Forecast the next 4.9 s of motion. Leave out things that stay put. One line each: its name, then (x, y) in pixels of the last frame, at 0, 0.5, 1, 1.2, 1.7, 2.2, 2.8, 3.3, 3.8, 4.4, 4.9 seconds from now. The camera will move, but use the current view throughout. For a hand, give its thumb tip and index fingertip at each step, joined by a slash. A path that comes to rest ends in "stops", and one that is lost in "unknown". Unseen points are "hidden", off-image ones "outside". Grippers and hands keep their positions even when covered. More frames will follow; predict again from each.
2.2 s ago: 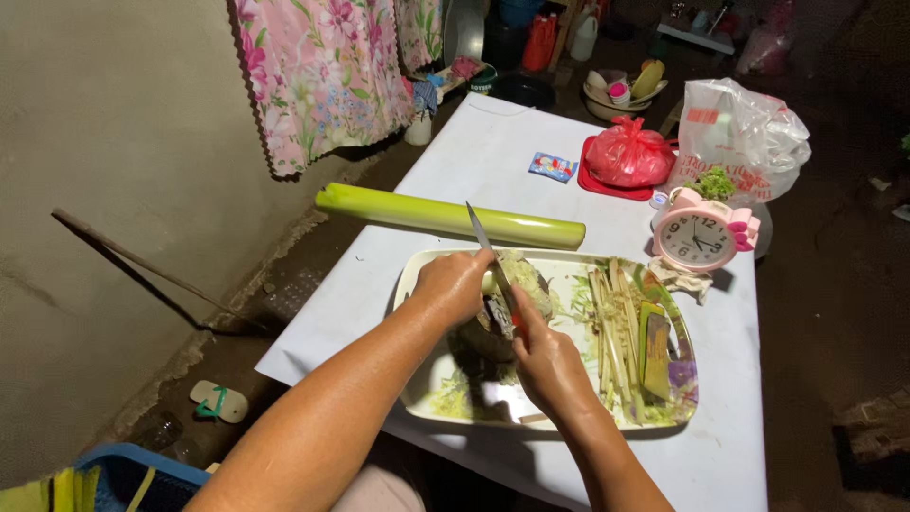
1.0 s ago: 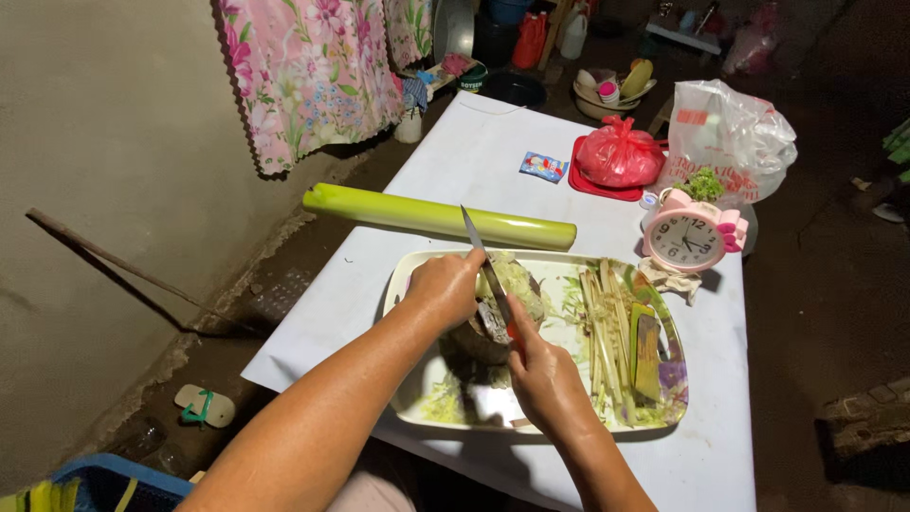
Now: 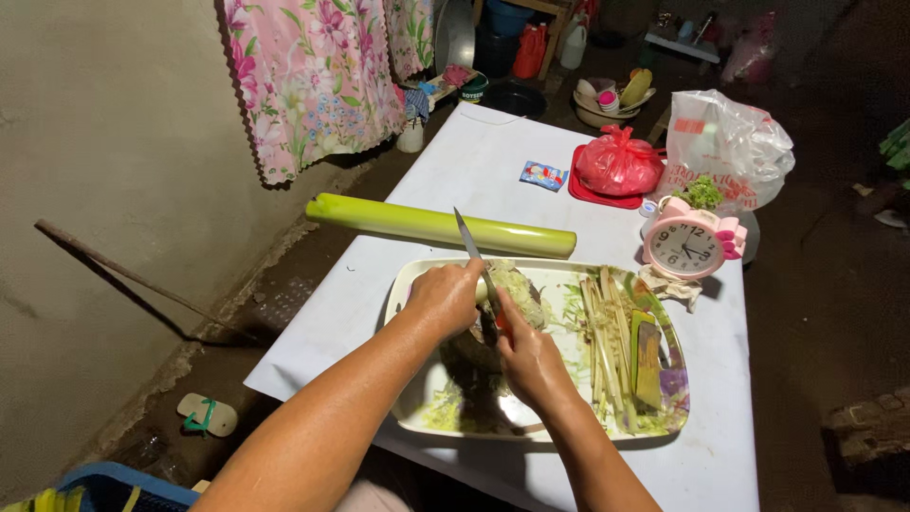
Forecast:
orange-handled knife: (485, 277) (494, 296) (502, 294) (502, 293) (491, 277) (485, 280) (493, 289) (497, 286) (484, 279) (484, 283) (493, 298)
left hand: (462, 307)/(475, 267) (463, 305)/(473, 272) (463, 304)/(484, 271) (466, 297)/(485, 272) (466, 294)/(481, 273) (464, 296)/(481, 274) (462, 298)/(480, 272) (465, 297)/(478, 274) (465, 299)/(482, 271) (463, 298)/(478, 272) (478, 319)/(480, 283)
right hand: (503, 337)/(503, 284) (519, 362)/(514, 304) (527, 370)/(527, 308) (524, 371)/(525, 309) (513, 335)/(510, 282) (504, 337)/(502, 284) (516, 352)/(512, 297) (522, 353)/(519, 296) (505, 333)/(501, 281) (506, 337)/(498, 282) (518, 368)/(514, 308)

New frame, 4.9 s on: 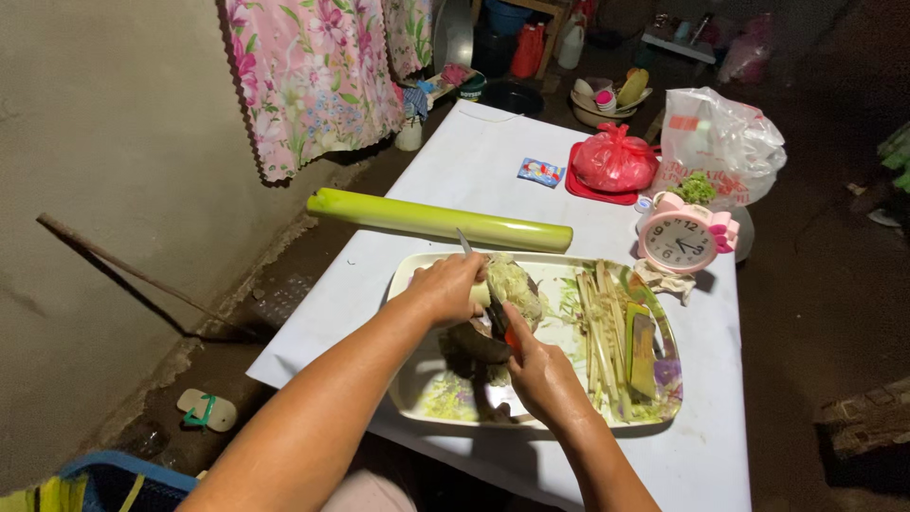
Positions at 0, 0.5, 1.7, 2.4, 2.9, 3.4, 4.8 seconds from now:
left hand: (475, 312)/(477, 277) (477, 292)/(473, 264) (480, 306)/(479, 271) (472, 297)/(478, 270) stops
right hand: (514, 360)/(510, 301) (521, 359)/(520, 300) (509, 357)/(508, 300) (509, 350)/(505, 293) (525, 365)/(520, 303) (508, 343)/(504, 285) (527, 373)/(527, 315)

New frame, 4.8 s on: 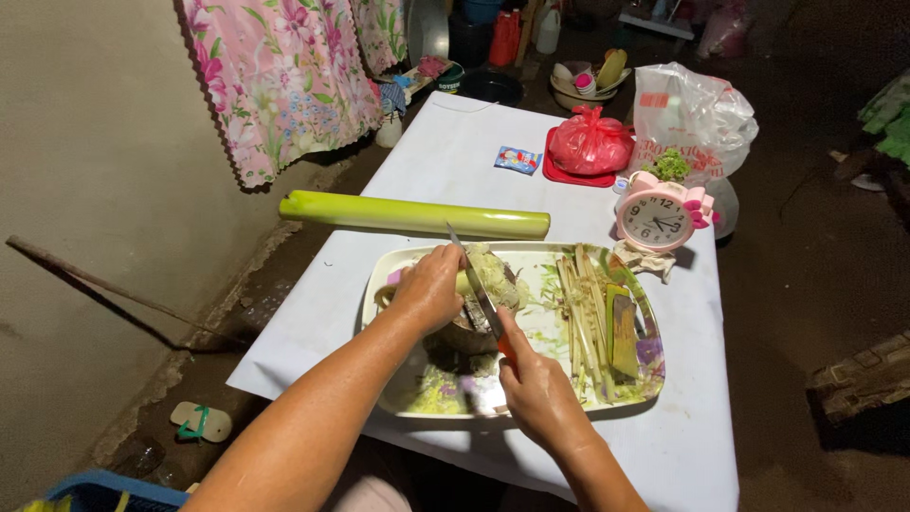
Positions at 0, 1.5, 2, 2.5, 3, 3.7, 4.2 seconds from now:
right hand: (508, 364)/(506, 306) (497, 360)/(494, 300) (507, 354)/(504, 295) (501, 366)/(499, 306) (502, 358)/(497, 295) (508, 365)/(501, 299) (492, 346)/(485, 284)

